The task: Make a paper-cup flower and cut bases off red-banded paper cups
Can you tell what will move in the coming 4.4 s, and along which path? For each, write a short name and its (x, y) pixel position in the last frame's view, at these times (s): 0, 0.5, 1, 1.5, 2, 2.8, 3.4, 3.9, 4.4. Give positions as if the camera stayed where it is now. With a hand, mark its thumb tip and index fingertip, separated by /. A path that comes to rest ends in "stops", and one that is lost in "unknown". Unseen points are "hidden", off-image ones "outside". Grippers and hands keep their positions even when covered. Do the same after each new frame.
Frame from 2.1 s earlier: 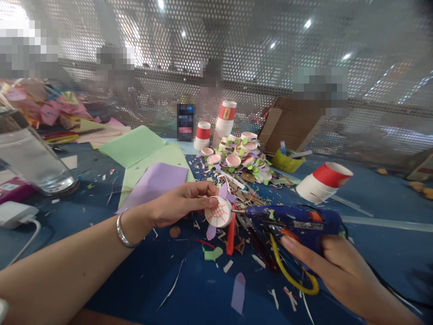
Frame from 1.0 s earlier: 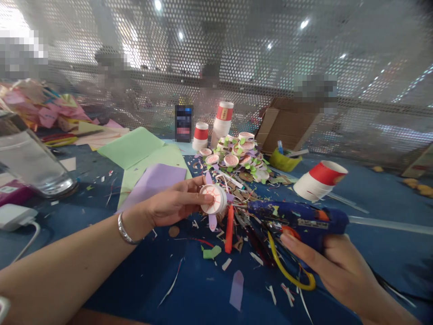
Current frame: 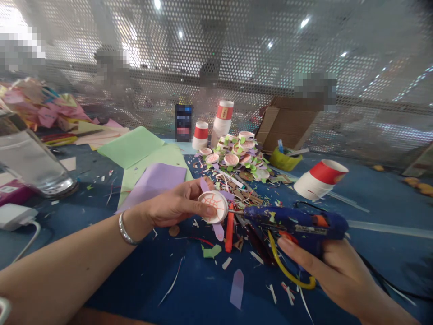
white paper-cup flower with purple petals: (213, 207) (213, 209) (214, 210) (213, 210) (219, 207) (214, 200) (212, 201) (214, 204) (217, 223)
blue hot glue gun: (300, 224) (298, 225) (297, 225) (297, 224) (303, 209) (282, 214) (289, 229) stops
left hand: (219, 214)/(212, 200) (217, 216)/(211, 198) (217, 216)/(211, 199) (216, 215)/(210, 197) (221, 205)/(216, 195) (217, 188)/(212, 202) (216, 190)/(210, 201) (217, 191)/(212, 201) (226, 209)/(219, 216)
right hand: (279, 239)/(277, 250) (278, 238)/(277, 250) (279, 239)/(278, 251) (281, 238)/(278, 249) (281, 224)/(283, 235) (279, 218)/(303, 237) (217, 248)/(216, 247) (228, 230)/(236, 237) (233, 220)/(242, 227)

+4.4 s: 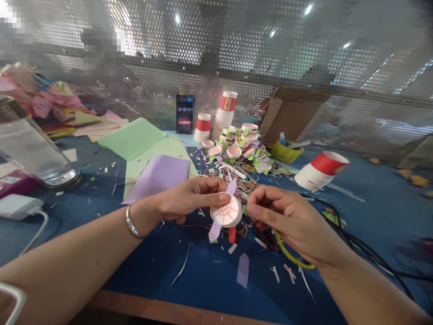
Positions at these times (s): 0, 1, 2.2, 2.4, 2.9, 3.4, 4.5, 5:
white paper-cup flower with purple petals: (226, 210) (226, 217) (229, 211) (229, 208) (215, 174) (218, 179) (221, 183) (222, 184)
left hand: (235, 197)/(228, 204) (235, 204)/(231, 209) (239, 200)/(233, 204) (238, 197)/(230, 203) (216, 164)/(208, 175) (220, 170)/(210, 181) (222, 172)/(216, 182) (223, 173)/(216, 183)
right hand: (243, 207)/(250, 214) (242, 212)/(249, 220) (241, 205)/(246, 218) (243, 202)/(246, 216) (219, 234)/(218, 238) (214, 245)/(212, 239) (216, 247)/(214, 246) (214, 242)/(210, 245)

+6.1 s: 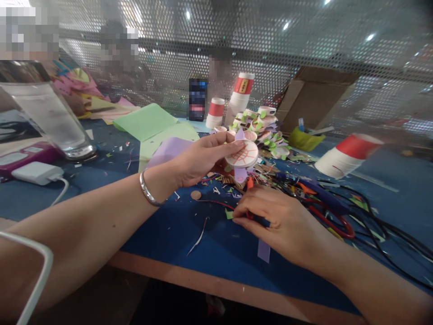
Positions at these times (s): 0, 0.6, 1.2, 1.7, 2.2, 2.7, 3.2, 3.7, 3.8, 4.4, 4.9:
white paper-cup flower with purple petals: (242, 153) (242, 153) (241, 153) (237, 160) (242, 172) (242, 175) (244, 175) (245, 174) (246, 174) (247, 174) (249, 176)
small green paper petal: (230, 214) (231, 213) (231, 212) (246, 192) (254, 182) (251, 185) (254, 190) (254, 191) (255, 192) (257, 191) (258, 195)
left hand: (244, 143)/(238, 152) (244, 142)/(237, 151) (243, 143)/(237, 152) (242, 151)/(243, 162) (251, 164)/(244, 177) (257, 168)/(247, 180) (251, 167)/(249, 179) (253, 166)/(243, 177) (253, 164)/(241, 176) (257, 160)/(248, 170) (260, 165)/(254, 174)
right hand: (237, 216)/(235, 221) (240, 215)/(236, 221) (241, 210)/(234, 216) (257, 197)/(250, 201) (267, 194)/(254, 191) (265, 196)/(251, 189) (264, 183)/(263, 184) (259, 184)/(261, 175) (260, 185)/(262, 175) (267, 173)/(263, 171) (268, 175)/(265, 167)

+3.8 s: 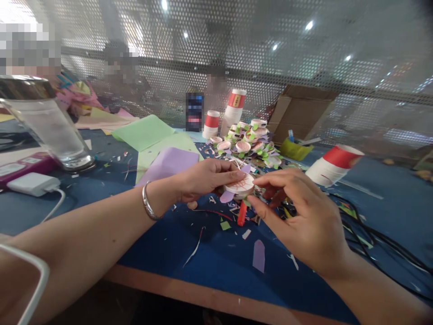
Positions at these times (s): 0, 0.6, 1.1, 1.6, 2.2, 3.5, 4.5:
white paper-cup flower with purple petals: (239, 184) (241, 184) (242, 186) (245, 182) (247, 181) (246, 180) (245, 177)
small green paper petal: (248, 201) (250, 201) (250, 204) (256, 201) (258, 199) (257, 198) hidden
left hand: (247, 175)/(236, 185) (250, 171)/(242, 180) (253, 176)/(247, 184) (264, 180)/(246, 181) (261, 176)/(247, 180) (261, 175)/(246, 179) (248, 181)/(239, 166)
right hand: (253, 194)/(254, 185) (259, 183)/(256, 181) (259, 185)/(257, 178) (261, 184)/(257, 174) (256, 190)/(258, 171) (258, 190)/(256, 171) (262, 179)/(262, 177)

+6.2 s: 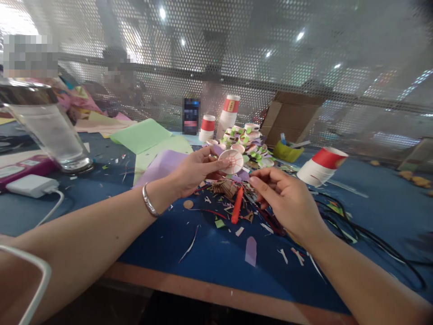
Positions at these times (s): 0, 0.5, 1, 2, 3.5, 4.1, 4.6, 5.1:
white paper-cup flower with purple petals: (231, 162) (230, 167) (232, 169) (233, 167) (258, 114) (249, 125) stops
left hand: (232, 162)/(225, 161) (237, 177)/(228, 166) (237, 178)/(228, 167) (238, 167)/(231, 166) (222, 149)/(213, 146) (227, 151)/(218, 149) (218, 148)/(215, 157) (214, 154)/(214, 159)
right hand: (249, 178)/(249, 181) (256, 173)/(253, 178) (258, 172)/(257, 177) (244, 182)/(243, 184) (259, 117)/(259, 119) (251, 117)/(253, 114) (265, 131)/(265, 135) (257, 163)/(261, 176)

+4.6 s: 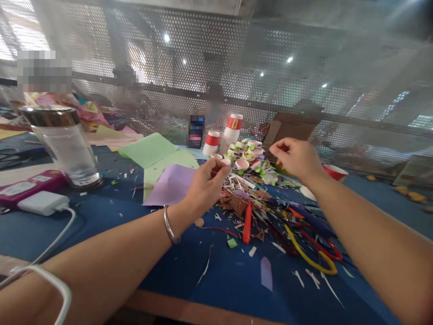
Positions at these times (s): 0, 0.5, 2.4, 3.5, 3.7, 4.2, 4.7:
purple paper sheet: (171, 185) (171, 185) (178, 162) (157, 162) stops
red-banded paper cup: (212, 140) (212, 140) (212, 140) (212, 140) (212, 140) (215, 131) (216, 126)
left hand: (230, 166)/(227, 175) (225, 171)/(225, 176) (166, 180)/(173, 170) (211, 144)/(207, 139) (216, 136)/(211, 132) (218, 126)/(215, 123) (213, 118)/(214, 121)
right hand: (271, 149)/(271, 153) (268, 182)/(272, 194) (267, 189)/(268, 195) stops

